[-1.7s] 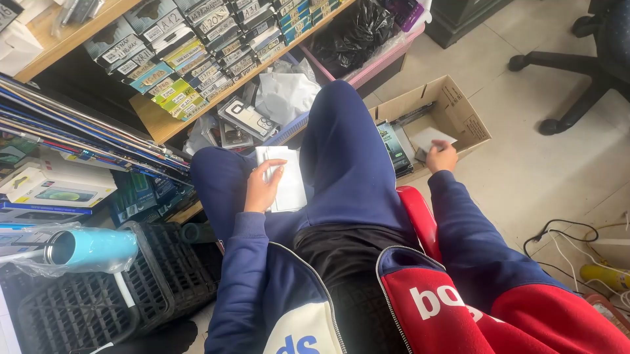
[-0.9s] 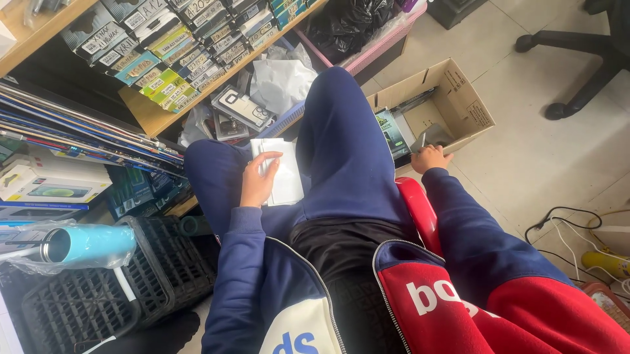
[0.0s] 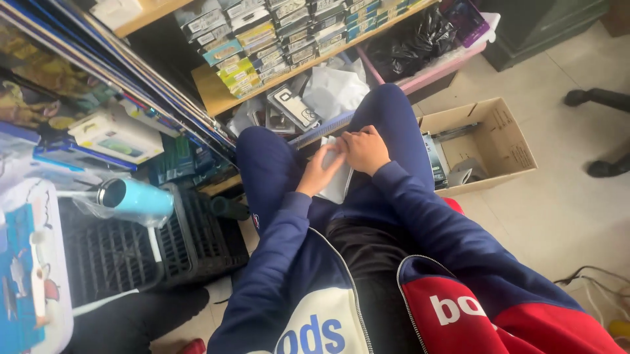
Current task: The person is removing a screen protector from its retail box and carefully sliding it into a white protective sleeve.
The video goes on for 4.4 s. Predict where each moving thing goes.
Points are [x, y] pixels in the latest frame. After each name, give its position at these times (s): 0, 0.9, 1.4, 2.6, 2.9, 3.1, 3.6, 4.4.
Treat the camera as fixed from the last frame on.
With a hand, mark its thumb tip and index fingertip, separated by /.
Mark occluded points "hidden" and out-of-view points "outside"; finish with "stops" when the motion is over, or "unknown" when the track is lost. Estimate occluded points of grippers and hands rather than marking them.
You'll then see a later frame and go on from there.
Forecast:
stack of white sleeves: [336, 171] [322, 160] [324, 156] [327, 168] [328, 167] [327, 164] [324, 165] [318, 163]
black screen protector with gold logo: hidden hidden hidden hidden [341, 131] [338, 122] [340, 125] [327, 123]
left hand: [346, 156]/[339, 147] [324, 148]/[321, 144] [315, 143]/[307, 145] [331, 157]/[330, 161] [332, 156]/[329, 163] [328, 152]/[328, 159] [319, 145]/[324, 154] [314, 146]/[319, 152]
right hand: [342, 144]/[347, 148] [334, 136]/[337, 129] [346, 127]/[346, 121] [335, 136]/[336, 142] [353, 114]/[351, 122] [347, 122]/[347, 130] [357, 112]/[353, 118] [322, 147]/[311, 144]

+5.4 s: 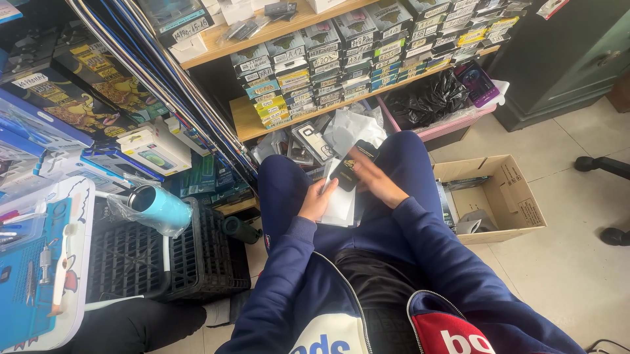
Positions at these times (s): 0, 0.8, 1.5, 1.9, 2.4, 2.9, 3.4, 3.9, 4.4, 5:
black screen protector with gold logo: [353, 165] [352, 163] [349, 162] [339, 156] [351, 164] stops
left hand: [338, 179]/[341, 183] [337, 177]/[340, 182] [334, 174]/[337, 179] [326, 174]/[328, 179] [338, 174]/[340, 183] stops
right hand: [353, 163]/[350, 148] [342, 173]/[332, 168] [356, 161]/[351, 148] [336, 187]/[327, 184] [365, 156]/[365, 141] [367, 156]/[368, 141] [360, 159]/[359, 145] [360, 158]/[359, 142] [349, 168]/[348, 155] [346, 169]/[340, 159]

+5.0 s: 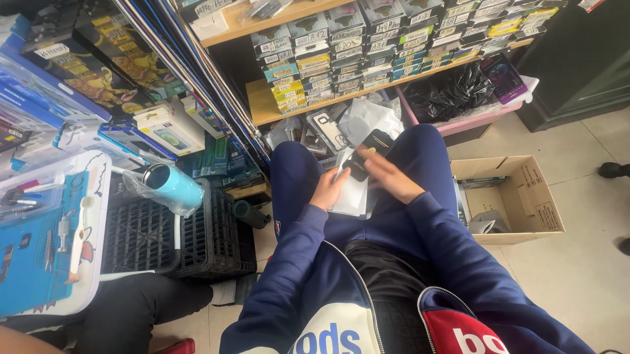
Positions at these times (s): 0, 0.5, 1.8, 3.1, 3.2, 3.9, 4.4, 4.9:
right hand: [364, 160]/[358, 149] [372, 155]/[369, 138] [384, 147]/[389, 130] [375, 152]/[371, 139] [382, 149]/[386, 130] [369, 157]/[368, 141] [379, 149]/[382, 132] [378, 151]/[380, 134]

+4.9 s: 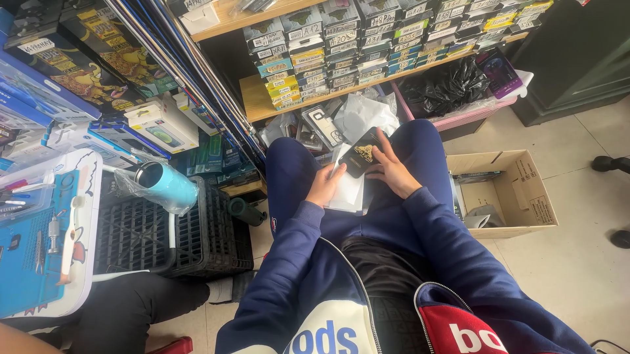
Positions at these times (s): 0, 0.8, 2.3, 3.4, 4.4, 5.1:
right hand: [374, 146]/[375, 129] [365, 150]/[357, 137] [346, 172]/[337, 159] [360, 154]/[353, 143] [377, 143]/[372, 128] [370, 153]/[355, 149]

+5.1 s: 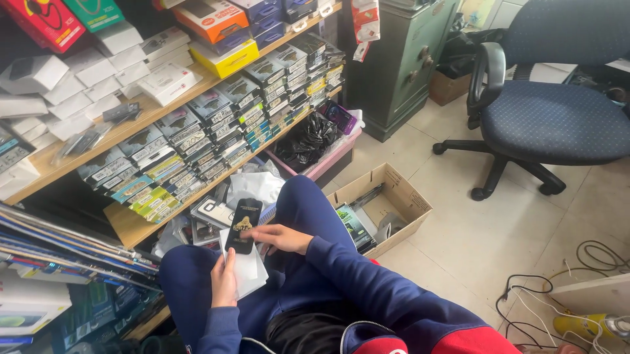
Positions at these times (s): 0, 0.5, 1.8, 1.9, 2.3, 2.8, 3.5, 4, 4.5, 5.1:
black screen protector with gold logo: [243, 225] [251, 227] [256, 232] [257, 231] [258, 229] [257, 229] [246, 226] [256, 229] stops
right hand: [253, 234]/[240, 235] [253, 247]/[238, 243] [261, 222]/[255, 207] [264, 218]/[262, 199] [255, 237]/[242, 227] [253, 249]/[236, 246] [253, 245]/[242, 254] [253, 246]/[239, 237] [258, 226]/[255, 207] [260, 223]/[261, 202]

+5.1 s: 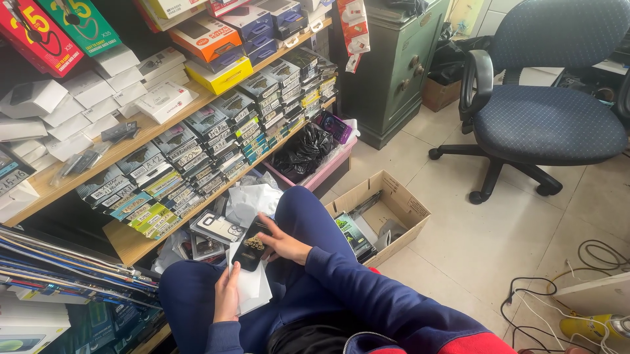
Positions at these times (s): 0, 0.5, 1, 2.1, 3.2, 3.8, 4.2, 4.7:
black screen protector with gold logo: [254, 243] [253, 242] [244, 239] [249, 247] [239, 240] [251, 241] stops
right hand: [258, 235]/[258, 213] [260, 231]/[252, 217] [251, 265]/[238, 270] [250, 240]/[249, 218] [244, 254]/[237, 261] [242, 262]/[234, 261] [252, 241]/[249, 222] [256, 232]/[254, 216]

